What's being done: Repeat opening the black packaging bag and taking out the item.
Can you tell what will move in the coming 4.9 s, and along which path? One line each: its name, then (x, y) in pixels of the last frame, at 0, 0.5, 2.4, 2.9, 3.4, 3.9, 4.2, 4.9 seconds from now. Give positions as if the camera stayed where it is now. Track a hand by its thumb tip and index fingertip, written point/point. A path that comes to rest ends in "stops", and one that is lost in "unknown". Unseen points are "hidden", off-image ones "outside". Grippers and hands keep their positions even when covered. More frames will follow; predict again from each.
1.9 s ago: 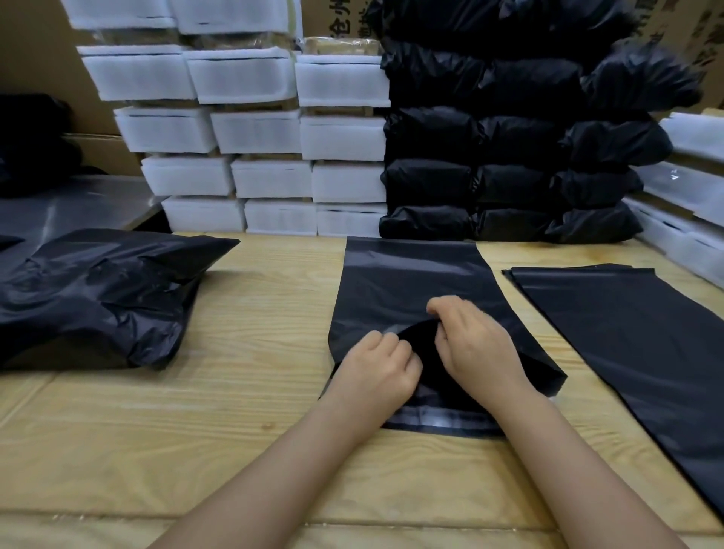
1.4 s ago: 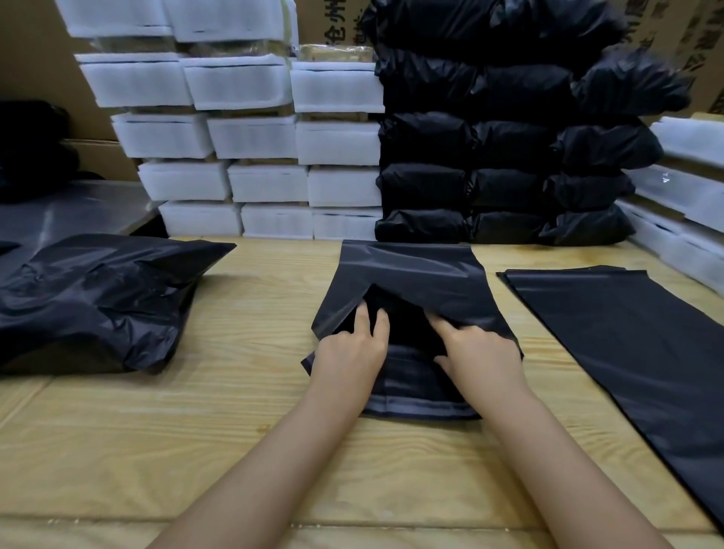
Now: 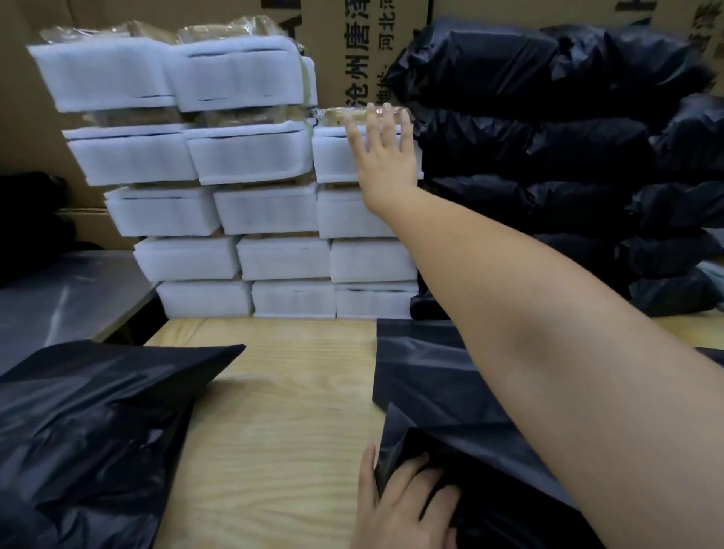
black plastic mailer bag: (464, 436) (462, 431) hidden hidden (544, 445) (507, 421) (481, 387) (486, 412)
white foam package with wooden item: (356, 149) (356, 148) hidden hidden outside outside outside outside
right hand: (373, 165)/(349, 108) (382, 157)/(358, 119) unknown

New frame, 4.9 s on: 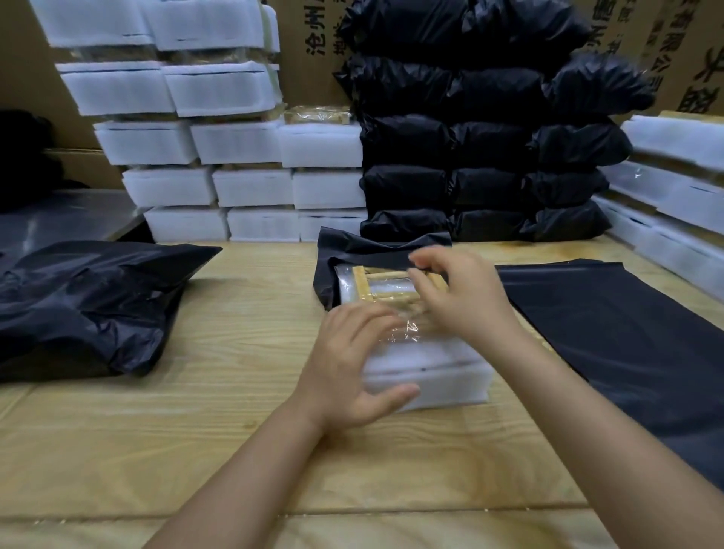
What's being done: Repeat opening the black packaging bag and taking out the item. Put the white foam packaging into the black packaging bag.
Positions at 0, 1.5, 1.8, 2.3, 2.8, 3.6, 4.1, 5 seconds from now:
black plastic mailer bag: (379, 255) (394, 244) (394, 242) (389, 241) (396, 246) (386, 261) (389, 273) (396, 287)
white foam package with wooden item: (409, 334) (390, 315) (389, 311) (391, 292) (379, 308) (389, 310) (400, 314) (387, 298)
translucent adhesive liner strip: hidden hidden hidden hidden hidden (396, 361) (401, 371) (409, 388)
left hand: (418, 372)/(405, 321) (323, 332)/(335, 318) (327, 328)/(334, 325) (392, 358)/(381, 330) (431, 393)/(404, 347) (397, 346)/(390, 330) (433, 392)/(399, 358) (381, 325)/(384, 318)
right hand: (405, 267)/(404, 253) (389, 356)/(393, 278) (391, 336)/(392, 277) (388, 291)/(394, 243) (377, 317)/(387, 271) (440, 260)/(435, 272) (400, 327)/(390, 326) (413, 326)/(414, 312)

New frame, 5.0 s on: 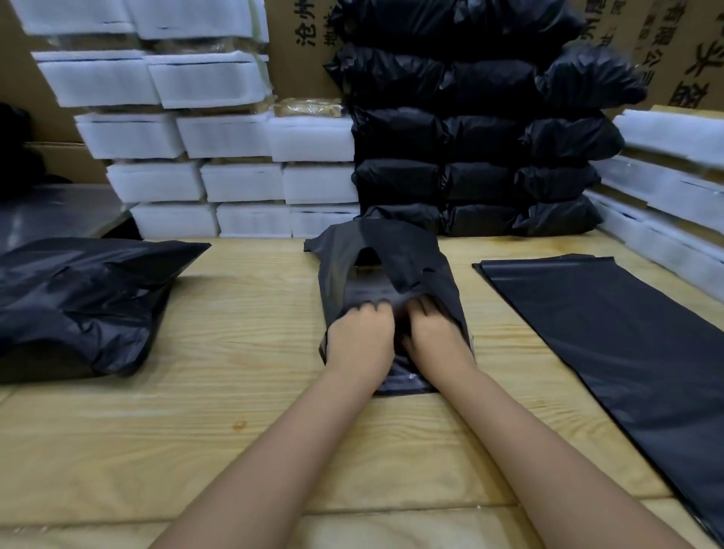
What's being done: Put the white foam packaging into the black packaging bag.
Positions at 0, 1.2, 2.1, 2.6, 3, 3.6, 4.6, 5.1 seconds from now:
black plastic mailer bag: (388, 283) (385, 301) (382, 300) (379, 297) (377, 297) (381, 298) stops
translucent adhesive liner strip: (402, 385) (398, 392) (390, 393) (387, 393) (379, 390) (415, 386) (405, 382) hidden
left hand: (373, 321)/(377, 315) (377, 334)/(366, 288) (357, 303)/(366, 278) (356, 335)/(359, 299) (322, 309)/(340, 299) (295, 378)/(287, 310) (280, 368)/(285, 319) unknown
right hand: (406, 323)/(406, 309) (389, 327)/(400, 275) (399, 319)/(401, 278) (395, 329)/(399, 296) (394, 332)/(404, 304) (314, 362)/(315, 344) (368, 435)/(372, 443) unknown

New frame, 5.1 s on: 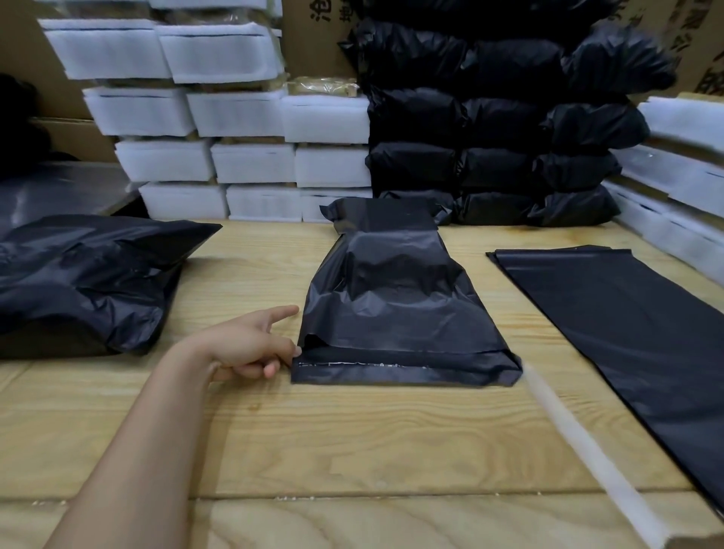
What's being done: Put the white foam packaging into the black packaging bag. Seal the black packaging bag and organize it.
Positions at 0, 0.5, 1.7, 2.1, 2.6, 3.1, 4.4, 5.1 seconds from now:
black plastic mailer bag: (397, 289) (397, 290) (394, 287) (392, 281) (387, 265) (381, 277) (386, 271) (348, 266)

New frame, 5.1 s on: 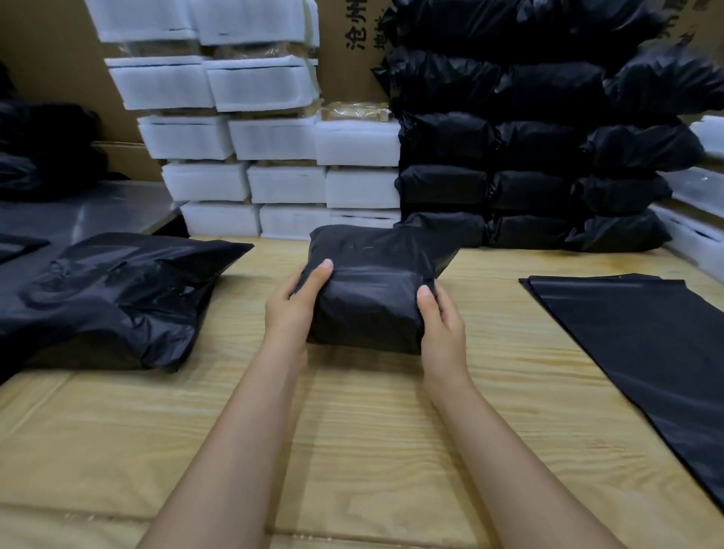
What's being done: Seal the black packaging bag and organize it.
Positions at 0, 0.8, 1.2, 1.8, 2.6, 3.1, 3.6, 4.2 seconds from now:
black plastic mailer bag: (373, 288) hidden hidden (120, 236) stops
black plastic mailer bag: (654, 357) (654, 357) (654, 357) (654, 357) (654, 357) (658, 354) (533, 403) (437, 343)

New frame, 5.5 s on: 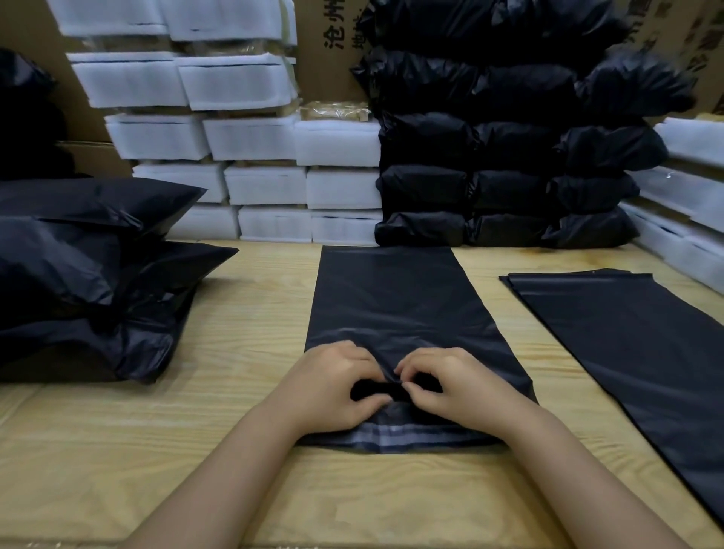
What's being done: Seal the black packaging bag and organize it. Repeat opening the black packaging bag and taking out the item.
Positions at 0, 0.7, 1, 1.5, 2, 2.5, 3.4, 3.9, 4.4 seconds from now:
black plastic mailer bag: (405, 334) (421, 331) (420, 328) (418, 329) (418, 326) (411, 325) (368, 283) stops
left hand: (392, 396)/(385, 384) (369, 312)/(376, 336) (332, 330)/(352, 320) (329, 305)/(359, 279) (339, 339)/(366, 296) (349, 329)/(364, 308) (358, 345)/(378, 338) unknown
right hand: (402, 384)/(399, 386) (423, 354)/(429, 291) (466, 330)/(440, 274) (397, 298)/(393, 295) (409, 309)/(394, 274) (389, 345)/(384, 298) (343, 163)/(324, 105) (346, 165)/(324, 111) (343, 167)/(328, 114)

